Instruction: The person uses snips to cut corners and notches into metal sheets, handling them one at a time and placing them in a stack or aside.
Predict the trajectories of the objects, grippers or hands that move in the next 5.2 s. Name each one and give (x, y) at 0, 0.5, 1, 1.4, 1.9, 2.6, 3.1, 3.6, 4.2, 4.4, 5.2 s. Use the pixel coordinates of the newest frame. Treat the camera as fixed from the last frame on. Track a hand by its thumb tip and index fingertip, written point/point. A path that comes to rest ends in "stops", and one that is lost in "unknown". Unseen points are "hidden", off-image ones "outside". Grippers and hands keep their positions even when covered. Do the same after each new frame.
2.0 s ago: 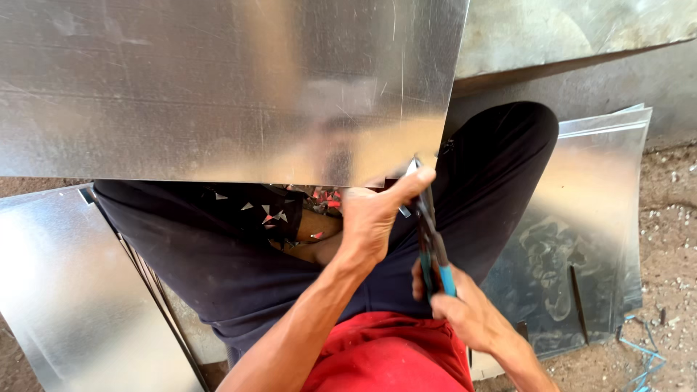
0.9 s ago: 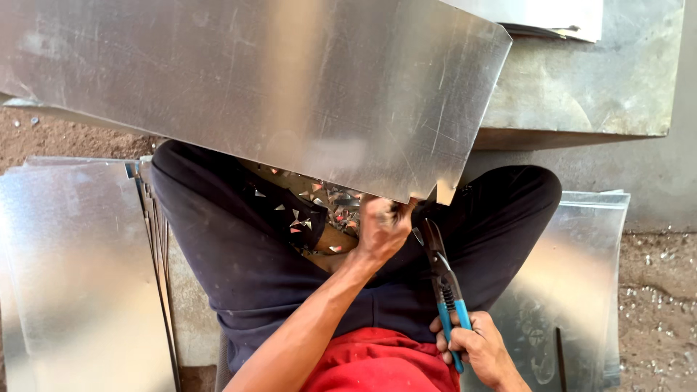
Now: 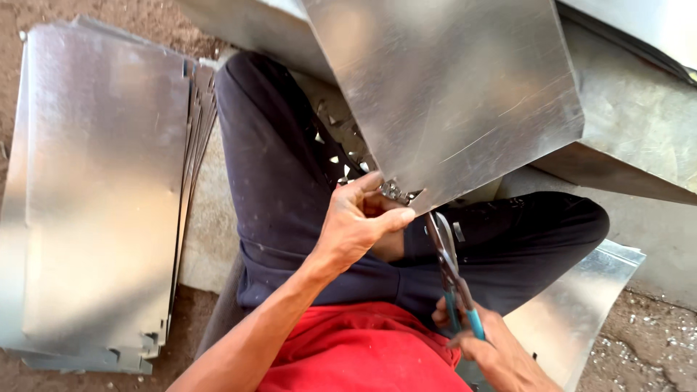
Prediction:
tin snips with blue handles: (451, 272) (450, 262) (461, 261) (429, 254) (414, 243) (410, 244) (477, 259) (472, 251) (459, 262) stops
flat scratched metal sheet: (446, 82) (451, 85) (514, 12) (510, 56) (484, 70) (450, 81) (436, 103) (435, 101) (420, 84) (419, 79) (431, 73)
left hand: (411, 216)/(409, 186) (412, 220)/(403, 185) (466, 193)/(463, 175) (364, 157)/(360, 142) (373, 185)/(356, 139) (350, 135)/(350, 180) (478, 188)/(479, 181) (477, 187)/(474, 176) (473, 187)/(466, 180) (469, 195)/(458, 185) (462, 214)/(459, 195)
right hand: (464, 342)/(442, 303) (468, 316)/(465, 311) (455, 297)/(448, 291) (438, 325)/(419, 304) (423, 308)/(405, 280) (432, 301)/(427, 296) (453, 323)/(441, 276) (446, 296)/(440, 290) (459, 319)/(452, 315) (455, 324)/(451, 322) (452, 323)/(444, 317)

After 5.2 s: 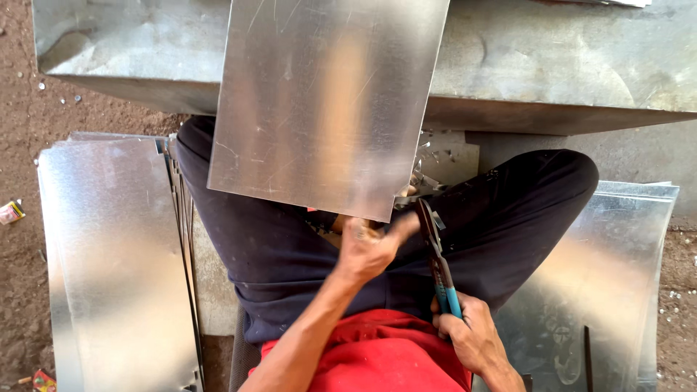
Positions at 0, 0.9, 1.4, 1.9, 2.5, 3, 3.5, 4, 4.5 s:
tin snips with blue handles: (438, 259) (469, 248) (409, 274) (356, 248) (410, 251) (433, 273) (366, 256) (397, 239) (408, 249)
flat scratched metal sheet: (327, 98) (384, 105) (287, 118) (262, 112) (287, 112) (323, 100) (364, 99) (342, 37) (229, 137)
left hand: (406, 216)/(398, 199) (467, 195)/(461, 187) (314, 189)/(316, 184) (277, 242)/(252, 204) (339, 233)/(338, 218) (327, 207)/(323, 194) (300, 224)/(297, 211) (296, 198)/(288, 183) (129, 221)/(148, 239)
right hand: (444, 321)/(438, 316) (449, 301)/(444, 296) (431, 340)/(409, 310) (393, 302)/(367, 271) (428, 308)/(425, 299) (441, 334)/(432, 328) (396, 316)/(371, 291) (437, 285)/(433, 287) (428, 290)/(421, 288)

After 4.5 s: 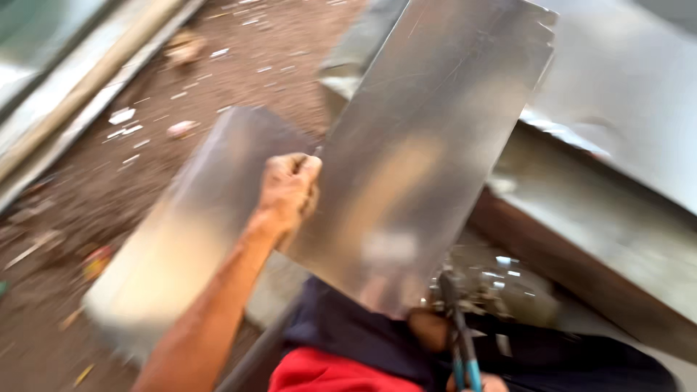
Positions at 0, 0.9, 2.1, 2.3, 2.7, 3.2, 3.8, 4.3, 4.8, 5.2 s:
tin snips with blue handles: (458, 332) (462, 321) (476, 304) (474, 304) (478, 309) (478, 310) (500, 348) (522, 349) (521, 345) (496, 332)
flat scratched metal sheet: (419, 152) (251, 178) stops
metal sheet with a crinkled edge: (626, 98) (626, 98) (596, 185) (583, 186) (582, 196) (578, 203) (561, 194) (579, 219) (574, 218) (554, 170)
left hand: (319, 159)/(318, 179) (417, 121)/(416, 104) (472, 241)/(467, 229) (473, 240)/(468, 227) (473, 242)/(472, 233) (468, 217)/(470, 232) (530, 257)/(532, 271) (563, 293)/(557, 287) (557, 291)/(554, 288) (546, 261)/(534, 245)
right hand: (458, 381)/(449, 375) (444, 381)/(434, 365) (457, 357)/(447, 328) (457, 357)/(450, 327) (462, 355)/(456, 335) (466, 358)/(460, 351) outside/(460, 352) (482, 384)/(489, 335) (482, 368)/(480, 359) (483, 380)/(482, 377)

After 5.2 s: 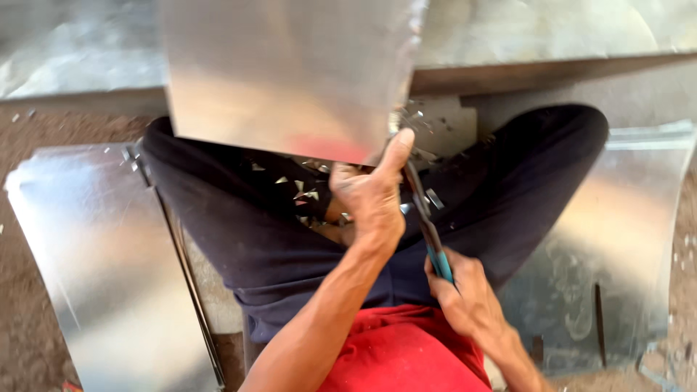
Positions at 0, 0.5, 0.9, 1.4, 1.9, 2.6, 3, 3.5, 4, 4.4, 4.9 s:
tin snips with blue handles: (426, 223) (453, 220) (477, 225) (492, 218) (465, 235) (386, 197) (394, 191) (455, 230) (461, 245) (423, 218) (373, 225)
metal sheet with a crinkled edge: (292, 68) (316, 60) (413, 67) (435, 78) (397, 75) (259, 80) (272, 81) (308, 71) (326, 67) (313, 76) (394, 68)
left hand: (400, 141)/(381, 132) (394, 151)/(395, 148) (477, 152)/(475, 140) (522, 153)/(517, 142) (441, 153)/(439, 143) (284, 199)/(252, 155) (295, 200)/(266, 158) (357, 182)/(348, 167) (328, 170)/(324, 157) (207, 145)/(201, 139) (298, 176)/(298, 163)
right hand: (439, 277)/(439, 272) (450, 278)/(442, 274) (444, 285)/(433, 259) (461, 277)/(451, 259) (446, 302)/(431, 278) (425, 253)/(398, 223) (432, 233)/(430, 223) (485, 295)/(477, 289) (472, 302)/(461, 295) (435, 275)/(430, 275) (400, 285)/(384, 260)

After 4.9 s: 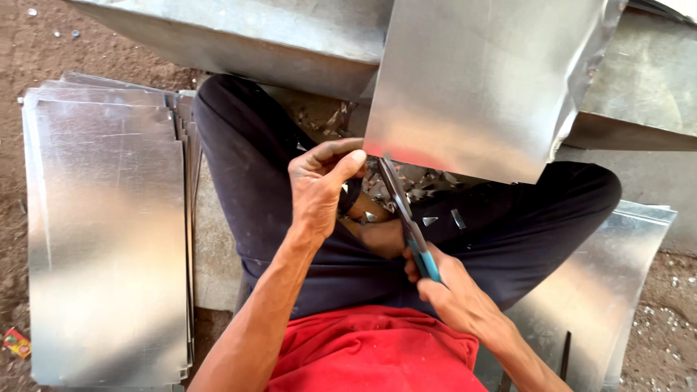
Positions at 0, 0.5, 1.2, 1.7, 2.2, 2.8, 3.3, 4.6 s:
tin snips with blue handles: (408, 223) (423, 227) (521, 271) (512, 267) (486, 265) (478, 255) (408, 190) (451, 220)
metal sheet with a crinkled edge: (485, 78) (492, 75) (504, 41) (510, 40) (562, 11) outside outside (428, 26)
left hand: (359, 155)/(362, 143) (374, 181)/(362, 163) (511, 206)/(506, 188) (462, 198)/(469, 168) (496, 71)/(486, 88) (301, 95)/(304, 96) (310, 154)/(312, 136) (313, 132)/(334, 116)
right hand: (425, 286)/(409, 260) (445, 284)/(440, 282) (491, 325)/(480, 304) (489, 321)/(474, 303) (469, 292)/(464, 287) (471, 294)/(463, 286) (445, 246)/(426, 219) (500, 264)/(500, 255)

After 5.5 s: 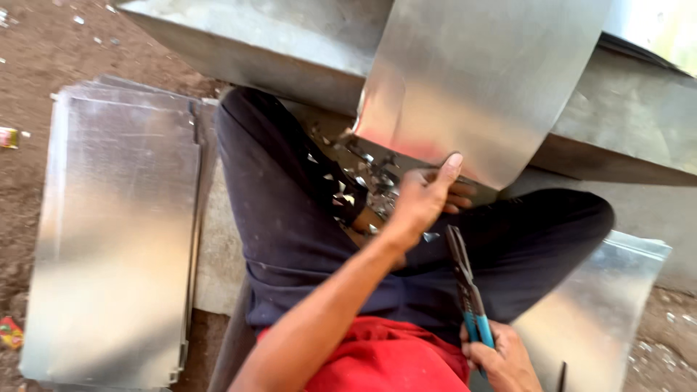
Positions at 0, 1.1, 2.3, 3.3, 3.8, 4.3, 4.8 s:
tin snips with blue handles: (466, 289) (458, 256) (516, 284) (475, 270) (439, 218) (436, 215) (435, 210)
metal sheet with a crinkled edge: (479, 76) (567, 148) (496, 110) (458, 94) (451, 88) (447, 95) (448, 93)
left hand: (451, 159)/(458, 175) (475, 187)/(475, 177) (558, 215)/(553, 213) (425, 171)/(393, 129) (404, 182)/(359, 119) (408, 183)/(363, 120) (414, 184)/(374, 123)
right hand: (470, 348)/(465, 343) (439, 312)/(429, 290) (492, 341)/(478, 313) (490, 339)/(463, 297) (464, 281)/(434, 240) (461, 263)/(450, 252) (459, 256)/(453, 249)

